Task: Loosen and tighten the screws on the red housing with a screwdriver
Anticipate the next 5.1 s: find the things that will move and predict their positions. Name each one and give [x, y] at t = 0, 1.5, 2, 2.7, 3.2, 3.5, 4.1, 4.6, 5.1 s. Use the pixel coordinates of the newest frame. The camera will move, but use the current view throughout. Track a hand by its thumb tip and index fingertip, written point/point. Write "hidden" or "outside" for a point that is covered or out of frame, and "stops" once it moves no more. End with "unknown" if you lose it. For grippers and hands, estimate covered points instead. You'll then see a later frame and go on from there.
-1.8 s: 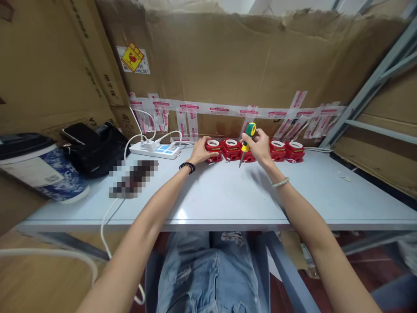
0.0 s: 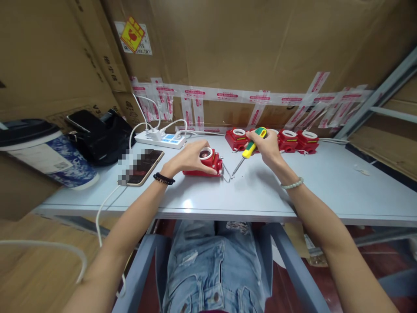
red housing with white ring: [206, 163] [214, 160] [212, 158] [208, 157] [206, 158] [206, 158] [207, 158] stops
green and yellow screwdriver: [250, 150] [265, 139] [262, 138] [255, 141] [254, 146] [253, 148] [254, 145] [252, 142] [263, 160]
left hand: [216, 173]/[209, 154] [225, 162]/[210, 149] [223, 160]/[208, 147] [221, 162]/[206, 147] [219, 163]/[206, 146] [220, 164]/[205, 148] [220, 165]/[206, 148] stops
right hand: [245, 133]/[252, 136] [274, 116]/[273, 126] [274, 113]/[269, 126] [260, 125]/[265, 132] [255, 137]/[263, 134] [254, 141]/[261, 133] [255, 142]/[259, 132] [257, 136]/[265, 124] [238, 142]/[245, 146]

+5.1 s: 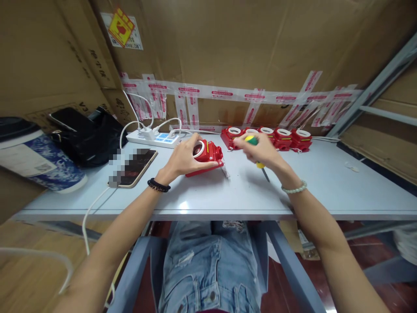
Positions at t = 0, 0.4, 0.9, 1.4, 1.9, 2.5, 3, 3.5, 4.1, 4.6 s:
red housing with white ring: [205, 157] [204, 157] [200, 153] [202, 156] [215, 168] [213, 167] stops
green and yellow screwdriver: [258, 159] [248, 164] [232, 166] [232, 188] [259, 147] [244, 144] [233, 142] [229, 142] [232, 142] [233, 143]
small metal hammer with white cord: [225, 172] [224, 171] [219, 165] [219, 197] stops
left hand: [218, 165]/[203, 146] [218, 164]/[203, 146] [214, 158]/[198, 140] [216, 163]/[202, 144] [228, 173]/[221, 153] [218, 178]/[213, 161] stops
right hand: [233, 141]/[240, 145] [226, 162]/[227, 165] [225, 168]/[227, 169] [233, 205]/[234, 198] [264, 113]/[267, 131] [247, 109]/[252, 129] [224, 120]/[235, 130] [220, 127]/[235, 131] [225, 134]/[245, 136] [230, 136]/[246, 135]

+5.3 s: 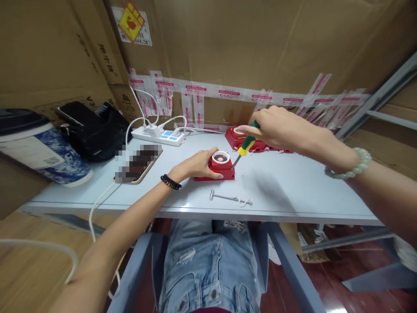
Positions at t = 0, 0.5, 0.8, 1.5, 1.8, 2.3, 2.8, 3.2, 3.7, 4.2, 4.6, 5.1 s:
right hand: [238, 131]/[254, 134] [238, 133]/[248, 137] [240, 140]/[237, 132] [237, 136]/[247, 132] [242, 148]/[239, 130] [243, 146]/[240, 127] [238, 138]/[243, 121] [237, 138]/[243, 124] [237, 137]/[246, 116] [233, 143]/[242, 123] [235, 138]/[246, 121] [234, 131]/[241, 118]

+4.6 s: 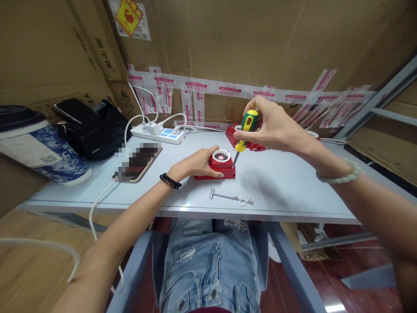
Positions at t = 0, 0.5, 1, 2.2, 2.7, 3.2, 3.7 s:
green and yellow screwdriver: [243, 137] [244, 134] [250, 121] [253, 122] [244, 128] stops
left hand: [224, 177]/[219, 160] [224, 177]/[219, 160] [224, 177]/[219, 159] [225, 173]/[226, 150] stops
right hand: [236, 137]/[249, 118] [236, 129]/[243, 115] [241, 108]/[250, 95] [246, 106]/[255, 95] [239, 116]/[244, 105] stops

